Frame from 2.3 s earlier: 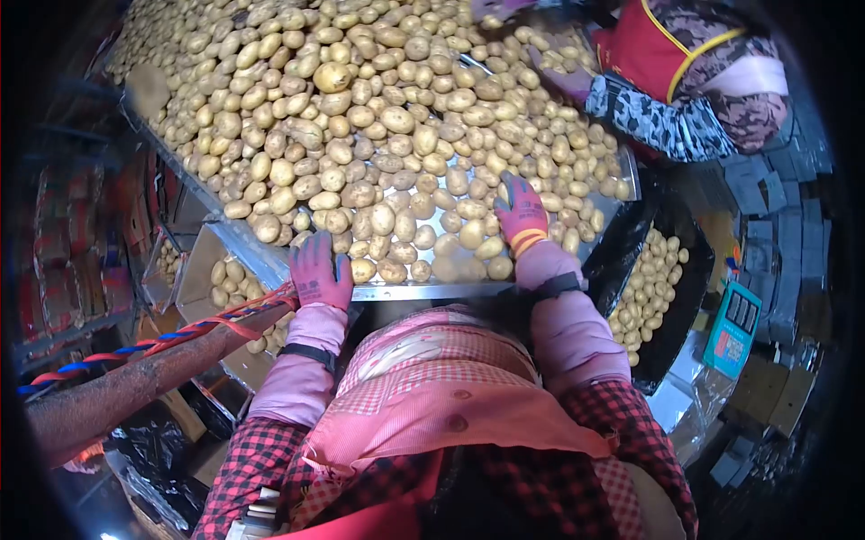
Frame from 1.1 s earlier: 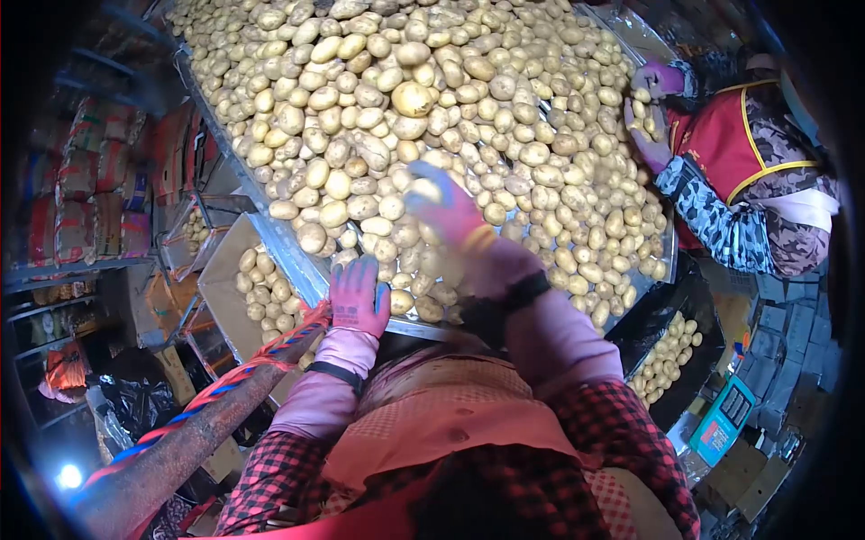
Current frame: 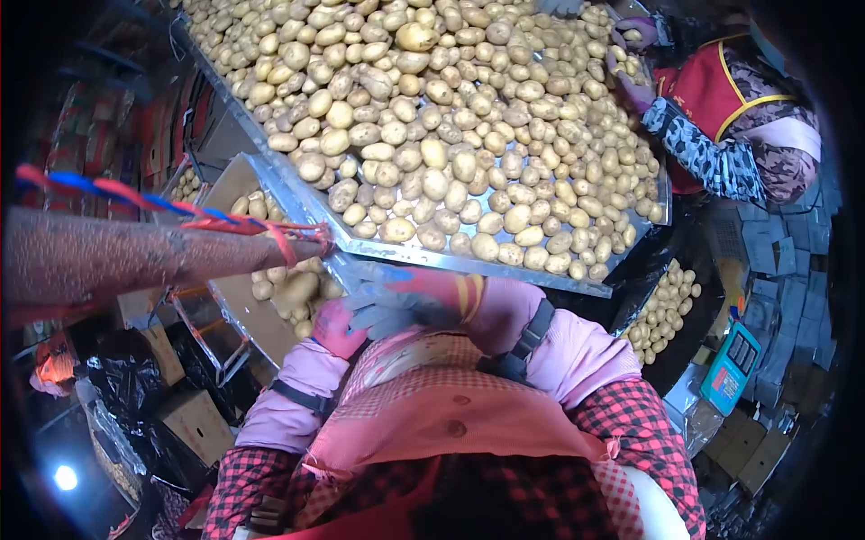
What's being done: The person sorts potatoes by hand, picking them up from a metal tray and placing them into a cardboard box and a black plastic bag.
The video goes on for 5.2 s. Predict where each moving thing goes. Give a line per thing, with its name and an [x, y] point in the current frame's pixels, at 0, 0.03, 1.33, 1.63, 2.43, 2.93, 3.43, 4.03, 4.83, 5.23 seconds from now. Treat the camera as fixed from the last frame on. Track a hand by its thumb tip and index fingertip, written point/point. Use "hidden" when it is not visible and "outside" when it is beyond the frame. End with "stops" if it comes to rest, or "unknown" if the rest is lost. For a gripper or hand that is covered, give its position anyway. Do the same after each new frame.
left hand: [375, 320]/[371, 289] [373, 318]/[368, 288] [480, 227]/[486, 196] [499, 203]/[511, 181] [401, 190]/[380, 150] [401, 189]/[378, 150] [402, 191]/[379, 152] [420, 234]/[422, 197] [229, 317]/[245, 293] [411, 261]/[399, 268]
right hand: [382, 312]/[370, 304] [387, 303]/[376, 291] [561, 291]/[568, 266] [561, 301]/[572, 276] [575, 191]/[592, 168] [554, 104]/[573, 100] [453, 142]/[454, 113] [446, 245]/[448, 198] [445, 301]/[447, 266] [505, 306]/[512, 273]

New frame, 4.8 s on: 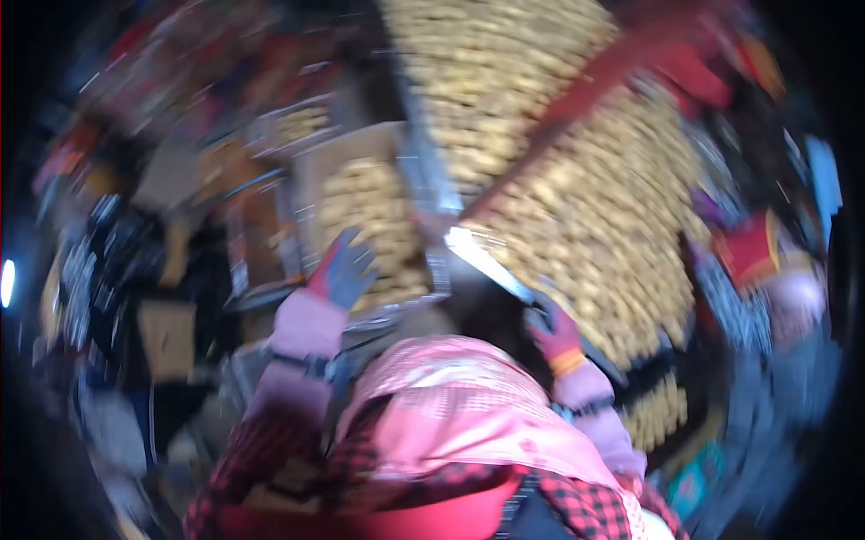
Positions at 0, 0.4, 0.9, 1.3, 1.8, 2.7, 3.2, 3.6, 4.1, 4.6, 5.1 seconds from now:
left hand: [333, 238]/[352, 231] [529, 275]/[513, 278] [521, 224]/[511, 229] [515, 227]/[513, 219] [508, 225]/[499, 222] [512, 227]/[507, 219] stops
right hand: [528, 322]/[537, 298] [564, 349]/[576, 327] [605, 318]/[612, 305] [627, 226]/[647, 214] [615, 264]/[615, 256] [686, 365]/[693, 366] [616, 240]/[633, 231] [527, 257]/[537, 222] [612, 241]/[622, 237] [638, 220]/[651, 205] [626, 229]/[638, 210]

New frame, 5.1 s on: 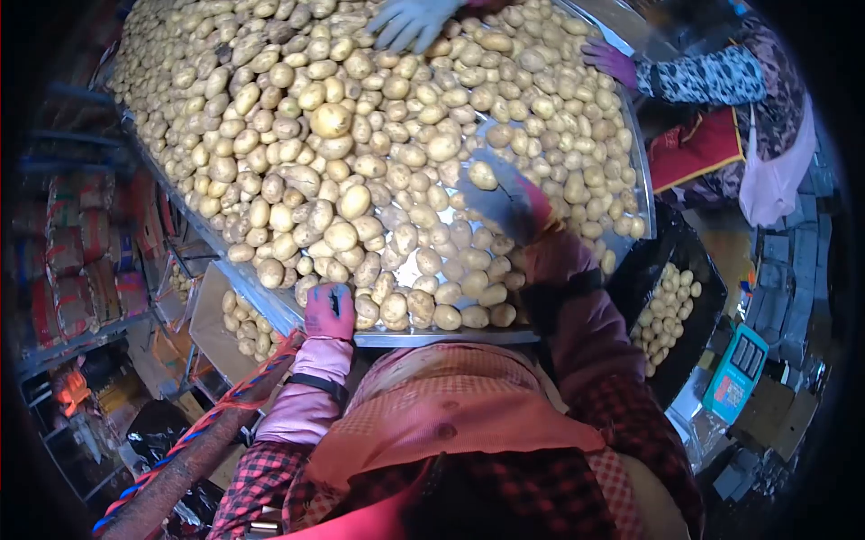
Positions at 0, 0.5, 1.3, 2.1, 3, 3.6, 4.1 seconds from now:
small oval potato: [482, 175] [602, 263] hidden hidden hidden hidden hidden
right hand: [466, 197]/[472, 153] [603, 271]/[604, 251] [551, 193]/[570, 176] [455, 95]/[462, 76] [520, 120]/[514, 103] [511, 119]/[507, 101] [533, 103]/[530, 86]

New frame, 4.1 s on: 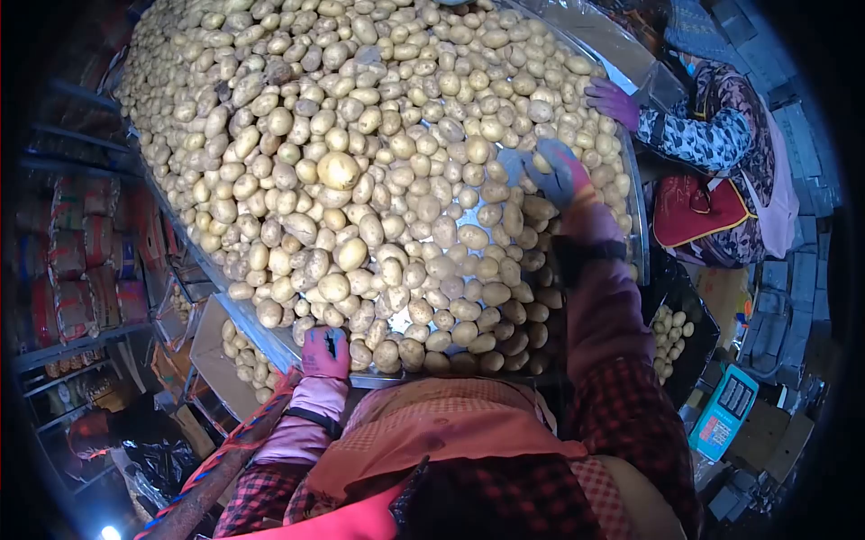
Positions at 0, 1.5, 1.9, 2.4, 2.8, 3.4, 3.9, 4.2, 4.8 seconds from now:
left hand: [343, 337]/[331, 328] [342, 337]/[329, 325] [345, 338]/[333, 328] [345, 338]/[331, 327] [339, 332]/[328, 320] [504, 372]/[507, 352] [519, 357]/[524, 337] stops
right hand: [531, 154]/[528, 136] [587, 360]/[580, 343] [524, 356]/[507, 342] [516, 383]/[506, 363] [525, 481]/[523, 463] [622, 472]/[619, 457] [620, 381]/[631, 365] [599, 401]/[609, 386] [614, 407]/[621, 390]

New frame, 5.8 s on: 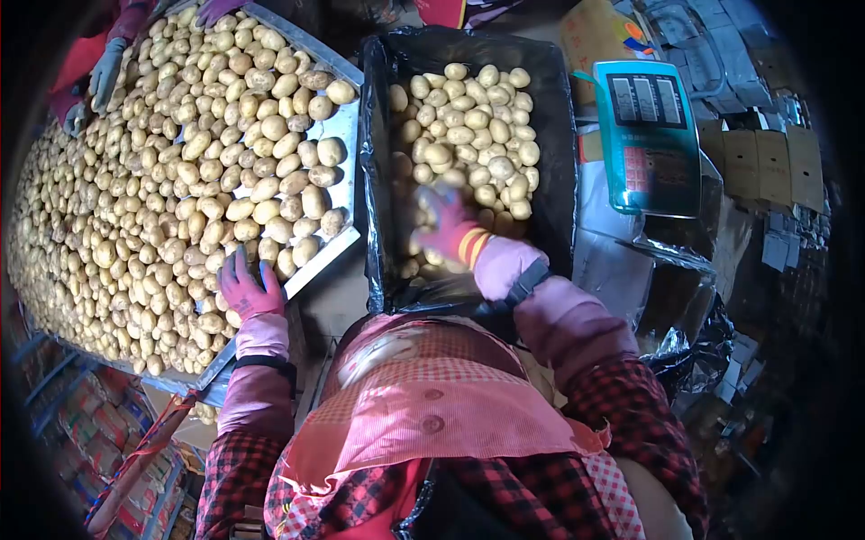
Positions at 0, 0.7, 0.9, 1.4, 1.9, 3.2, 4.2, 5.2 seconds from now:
round tan potato: hidden [448, 213] [446, 209] [522, 239] [551, 260] hidden hidden hidden
right hand: [417, 236]/[427, 190] [457, 220]/[455, 196] [439, 219]/[448, 191] [524, 232]/[505, 216] [528, 267]/[540, 242] [418, 151]/[445, 117] [470, 108]/[465, 82] [507, 168]/[507, 161]

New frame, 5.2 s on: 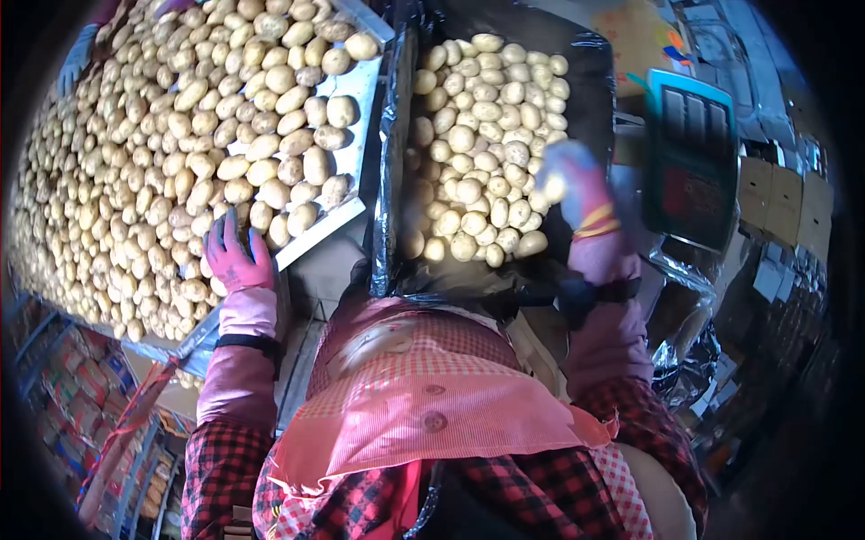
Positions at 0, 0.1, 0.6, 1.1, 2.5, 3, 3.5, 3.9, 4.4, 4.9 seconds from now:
pale yellow potato: [554, 186] [521, 177] hidden hidden hidden hidden hidden hidden hidden hidden
oblong yellow potato: hidden hidden [466, 196] [470, 223] hidden hidden hidden hidden hidden hidden
right hand: [539, 159]/[539, 150] [506, 180]/[514, 159] [475, 210]/[476, 181] [531, 261]/[506, 228] [539, 152]/[542, 138] [540, 115]/[546, 124] [530, 101]/[549, 116] [506, 127]/[534, 115] [479, 147]/[498, 115] [483, 147]/[511, 113]

